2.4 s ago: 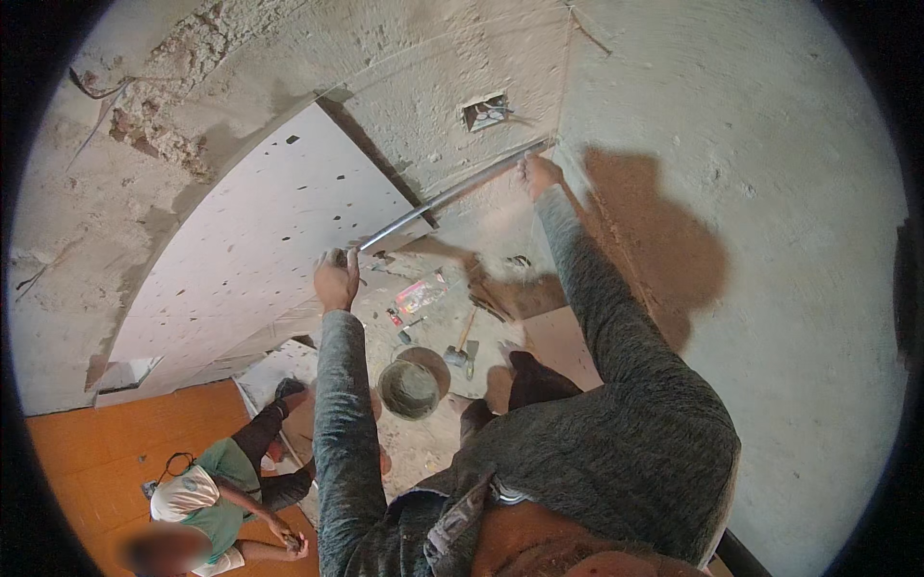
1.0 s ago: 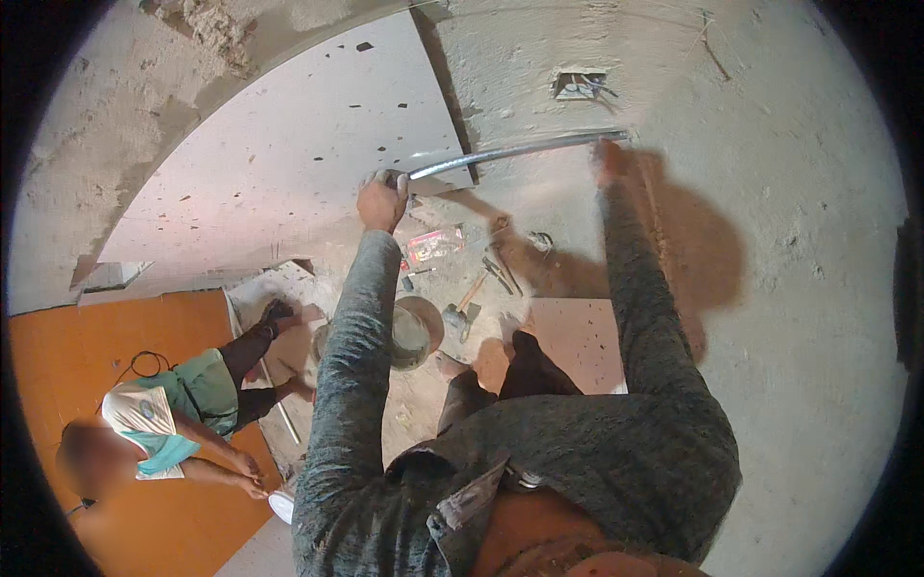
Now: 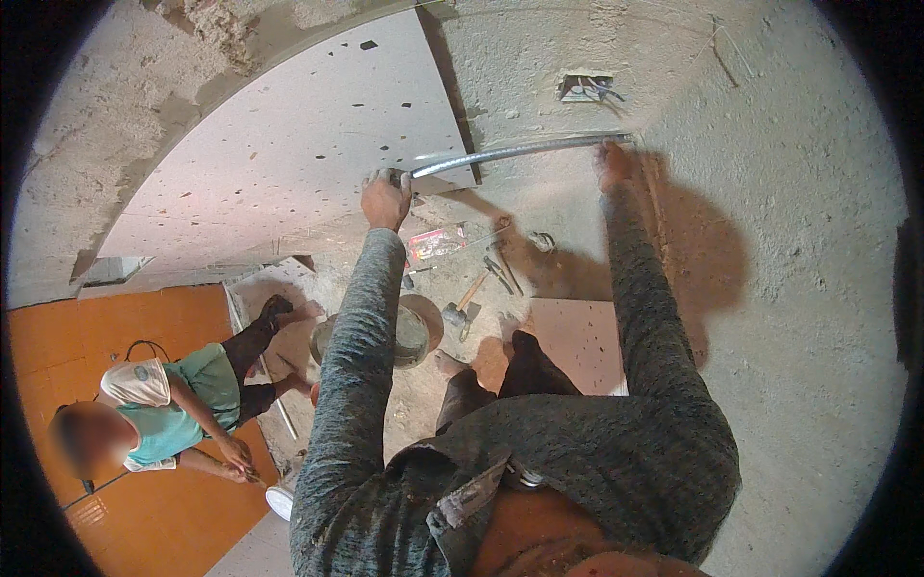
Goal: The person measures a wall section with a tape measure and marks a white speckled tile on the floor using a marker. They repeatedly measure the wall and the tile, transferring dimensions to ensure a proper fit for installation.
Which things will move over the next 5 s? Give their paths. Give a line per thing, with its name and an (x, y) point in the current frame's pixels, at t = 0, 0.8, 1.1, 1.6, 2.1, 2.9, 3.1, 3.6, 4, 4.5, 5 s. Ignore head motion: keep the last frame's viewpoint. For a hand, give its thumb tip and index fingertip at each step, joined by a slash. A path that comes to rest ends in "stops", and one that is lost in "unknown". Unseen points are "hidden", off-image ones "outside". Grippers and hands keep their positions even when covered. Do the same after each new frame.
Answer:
left hand: (409, 176)/(396, 177) (398, 180)/(387, 183) (396, 181)/(385, 183) (403, 178)/(391, 180) (393, 181)/(382, 182) (392, 182)/(383, 184) (392, 182)/(385, 184) (395, 180)/(384, 183) (393, 181)/(383, 183) stops
right hand: (607, 140)/(604, 143) (590, 139)/(588, 140) (584, 140)/(581, 142) (593, 140)/(585, 141) (583, 132)/(578, 134) stops

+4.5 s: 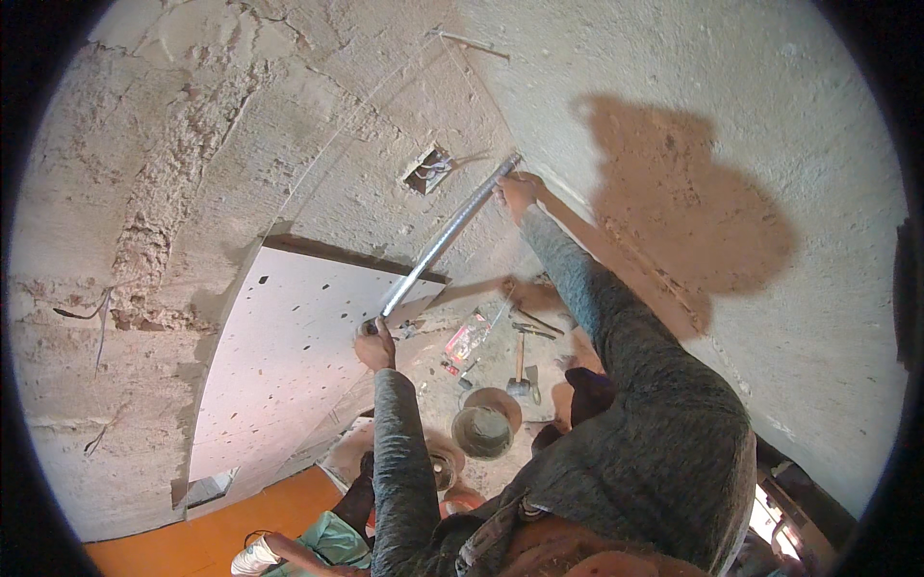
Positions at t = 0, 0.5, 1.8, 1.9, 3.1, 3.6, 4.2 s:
right hand: (497, 178)/(495, 183) (496, 178)/(494, 181) (509, 180)/(507, 182) (507, 181)/(505, 183) (510, 171)/(510, 172) stops

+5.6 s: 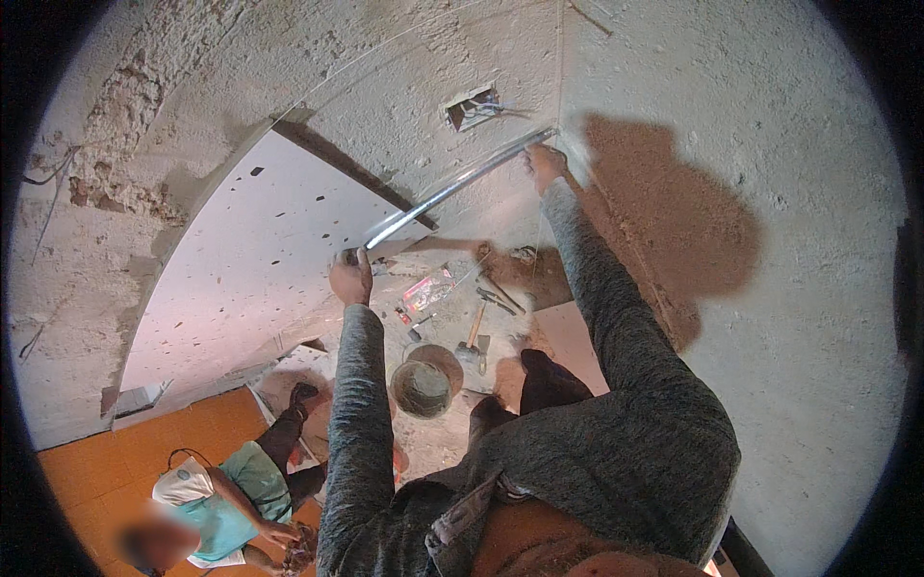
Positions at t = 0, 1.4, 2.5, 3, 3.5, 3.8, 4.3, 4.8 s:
right hand: (527, 144)/(527, 145) (527, 145)/(523, 144) (522, 132)/(516, 136) (523, 133)/(518, 138) (525, 132)/(520, 137) (525, 134)/(520, 137) (537, 136)/(534, 137) (544, 133)/(542, 134)

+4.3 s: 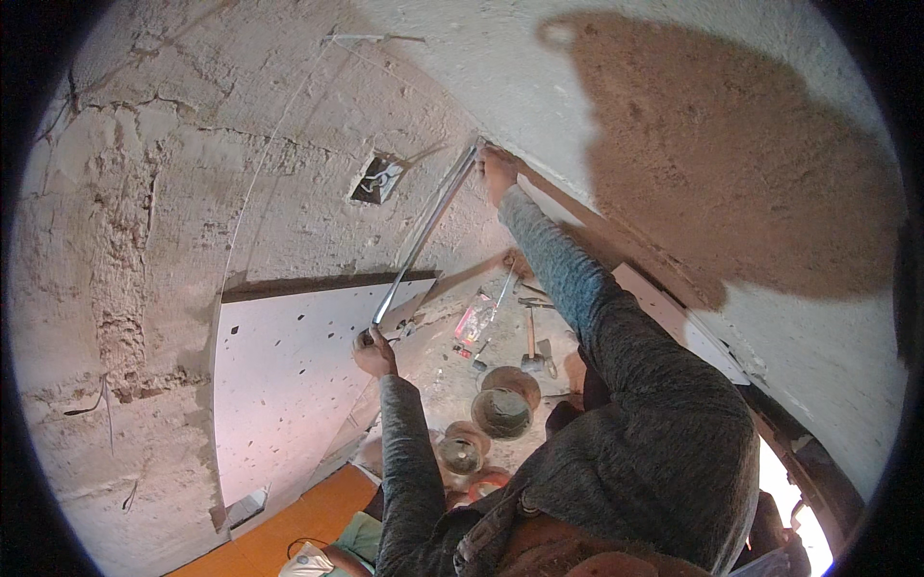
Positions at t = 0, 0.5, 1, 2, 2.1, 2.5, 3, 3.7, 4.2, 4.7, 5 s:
right hand: (478, 149)/(476, 152) (482, 143)/(482, 145) (481, 146)/(482, 145) (478, 140)/(477, 141) (479, 138)/(478, 138) (479, 139)/(478, 140) (479, 139)/(477, 140) (482, 138)/(480, 139) (487, 134)/(485, 138) stops

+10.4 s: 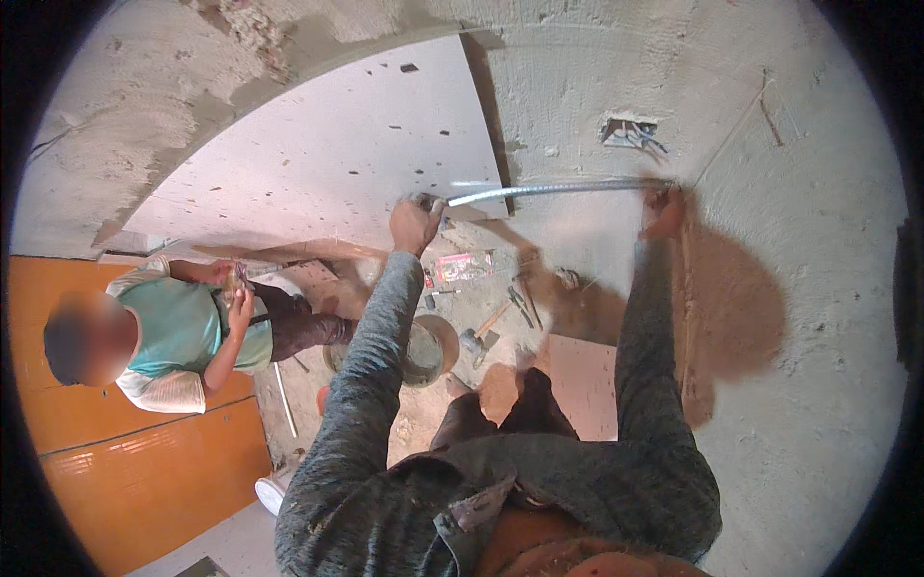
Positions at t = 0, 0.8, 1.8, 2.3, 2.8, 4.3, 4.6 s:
tape measure with silver blade: (540, 189) (468, 385) (419, 522) (426, 514) (431, 517) (395, 486) (397, 466)
white speckled tile: (583, 384) (583, 384) (583, 384) (579, 421) (586, 409) (595, 424) (594, 427)
left hand: (448, 202)/(435, 202) (459, 409)/(460, 409) (427, 512)/(424, 506) (434, 506)/(433, 513) (440, 511)/(436, 518) (404, 484)/(394, 491) (408, 467)/(399, 468)
right hand: (665, 188)/(662, 189) (488, 378)/(489, 377) (533, 424)/(540, 419) (616, 428)/(626, 419) (606, 417)/(629, 411) (599, 425)/(624, 420) (598, 424)/(620, 418)

